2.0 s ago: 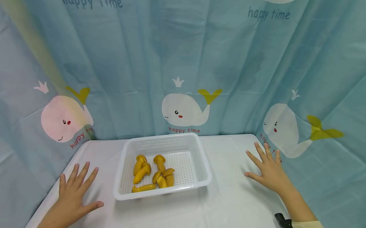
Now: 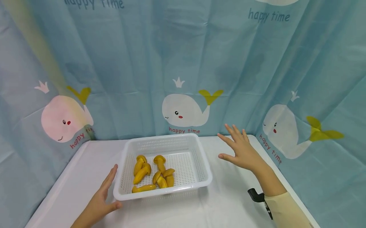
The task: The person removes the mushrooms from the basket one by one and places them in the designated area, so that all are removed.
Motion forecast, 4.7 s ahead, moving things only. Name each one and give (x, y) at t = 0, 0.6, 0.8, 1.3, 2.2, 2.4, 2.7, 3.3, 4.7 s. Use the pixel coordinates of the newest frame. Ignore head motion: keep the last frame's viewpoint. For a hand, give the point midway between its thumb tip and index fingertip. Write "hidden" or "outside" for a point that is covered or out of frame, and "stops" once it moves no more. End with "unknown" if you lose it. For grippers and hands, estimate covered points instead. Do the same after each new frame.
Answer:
right hand: (216, 147) (202, 137) (195, 133) (173, 128) (156, 138) (154, 141) (153, 147) (154, 154) (153, 155)

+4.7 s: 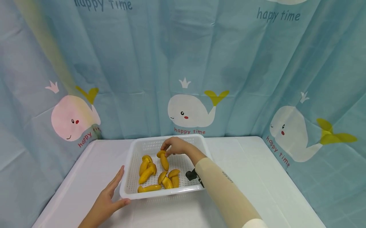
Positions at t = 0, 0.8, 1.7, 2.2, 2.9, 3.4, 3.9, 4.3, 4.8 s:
yellow mushroom: (164, 160) (164, 153) (184, 156) (199, 156) (213, 151) (218, 149) (220, 155) (217, 158) (216, 160)
right hand: (159, 155) (160, 146) (184, 150) (200, 150) (214, 145) (219, 143) (218, 149) (216, 152) (215, 154)

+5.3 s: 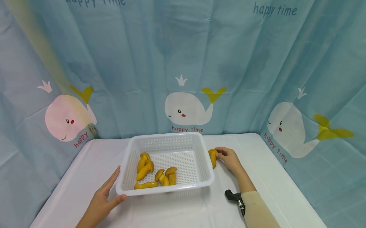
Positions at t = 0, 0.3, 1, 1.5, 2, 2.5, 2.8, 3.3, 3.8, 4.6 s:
right hand: (212, 152) (213, 152) (217, 143) (211, 134) (190, 123) (163, 125) (154, 132) (145, 147) (141, 156) (144, 165)

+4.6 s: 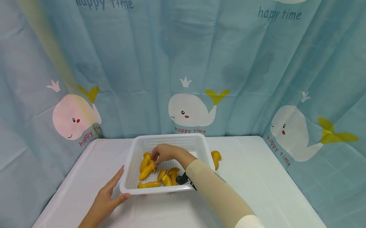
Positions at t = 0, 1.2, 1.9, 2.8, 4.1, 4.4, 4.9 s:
yellow mushroom: (148, 170) (151, 160) (157, 149) (192, 154) (230, 155) (232, 156) (232, 161)
right hand: (148, 165) (144, 154) (149, 142) (188, 145) (228, 147) (230, 149) (230, 154)

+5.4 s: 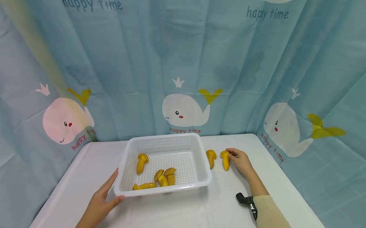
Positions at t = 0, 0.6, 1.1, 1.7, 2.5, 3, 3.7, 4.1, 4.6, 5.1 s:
right hand: (225, 153) (226, 146) (213, 131) (184, 123) (157, 131) (144, 140) (138, 151) (137, 156) (138, 159) (138, 159)

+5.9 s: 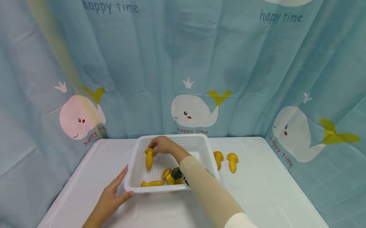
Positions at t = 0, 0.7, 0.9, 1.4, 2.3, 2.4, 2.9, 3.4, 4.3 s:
yellow mushroom: (149, 158) (148, 151) (146, 152) (153, 153) (183, 156) (185, 157) (203, 159) (220, 161) (238, 160)
right hand: (146, 153) (143, 144) (142, 144) (149, 145) (180, 149) (184, 150) (203, 152) (220, 154) (238, 153)

